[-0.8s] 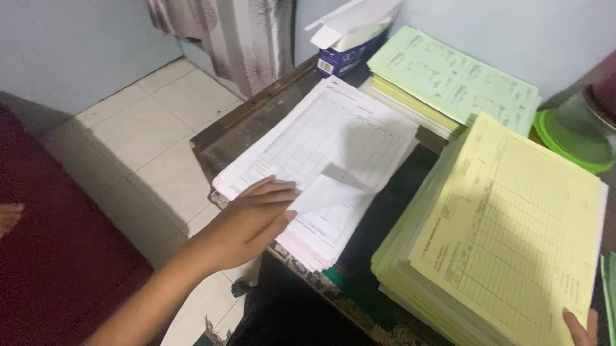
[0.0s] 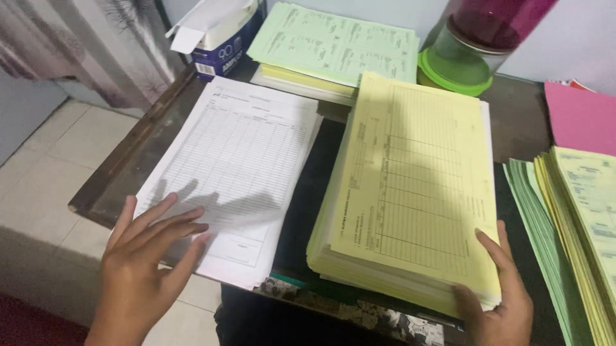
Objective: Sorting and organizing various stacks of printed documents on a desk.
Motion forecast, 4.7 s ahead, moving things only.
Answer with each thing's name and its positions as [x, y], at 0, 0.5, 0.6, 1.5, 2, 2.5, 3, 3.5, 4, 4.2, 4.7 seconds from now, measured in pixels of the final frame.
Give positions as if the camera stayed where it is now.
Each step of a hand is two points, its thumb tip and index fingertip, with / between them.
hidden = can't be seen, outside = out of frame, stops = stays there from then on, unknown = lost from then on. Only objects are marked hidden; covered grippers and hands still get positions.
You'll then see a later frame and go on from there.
white printed form with long table: [236, 166] [333, 169] [370, 166] [420, 171] [437, 167] [415, 177] [411, 179] [406, 182] [413, 174] stops
left hand: [200, 242]/[201, 220] [274, 241]/[278, 207] [340, 240]/[354, 221] [435, 286]/[448, 251] [350, 282]/[385, 171] [375, 83]/[363, 83] [385, 76]/[376, 81] [370, 230]/[321, 159] [371, 269]/[328, 171] stops
right hand: [456, 285]/[477, 237] [452, 284]/[475, 238] [454, 285]/[475, 239] [479, 294]/[503, 228] [599, 279]/[562, 205] [500, 99]/[511, 97] [464, 98]/[467, 93] [448, 96]/[447, 96] [475, 79]/[472, 76] [486, 75]/[473, 77] [463, 84]/[453, 86]

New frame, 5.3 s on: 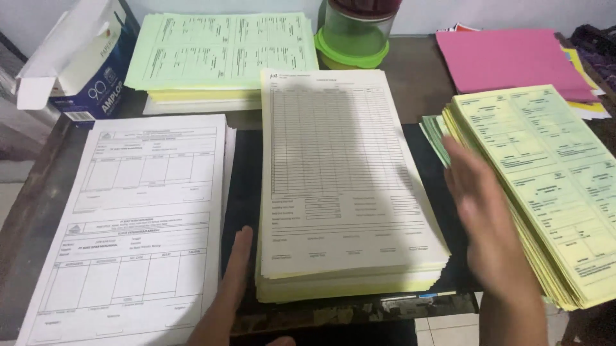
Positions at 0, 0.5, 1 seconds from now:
left hand: [303, 331]/[251, 229] [323, 301]/[241, 224] [285, 271]/[246, 211]
right hand: [460, 194]/[447, 143] [433, 259]/[446, 202] [425, 264]/[442, 210]

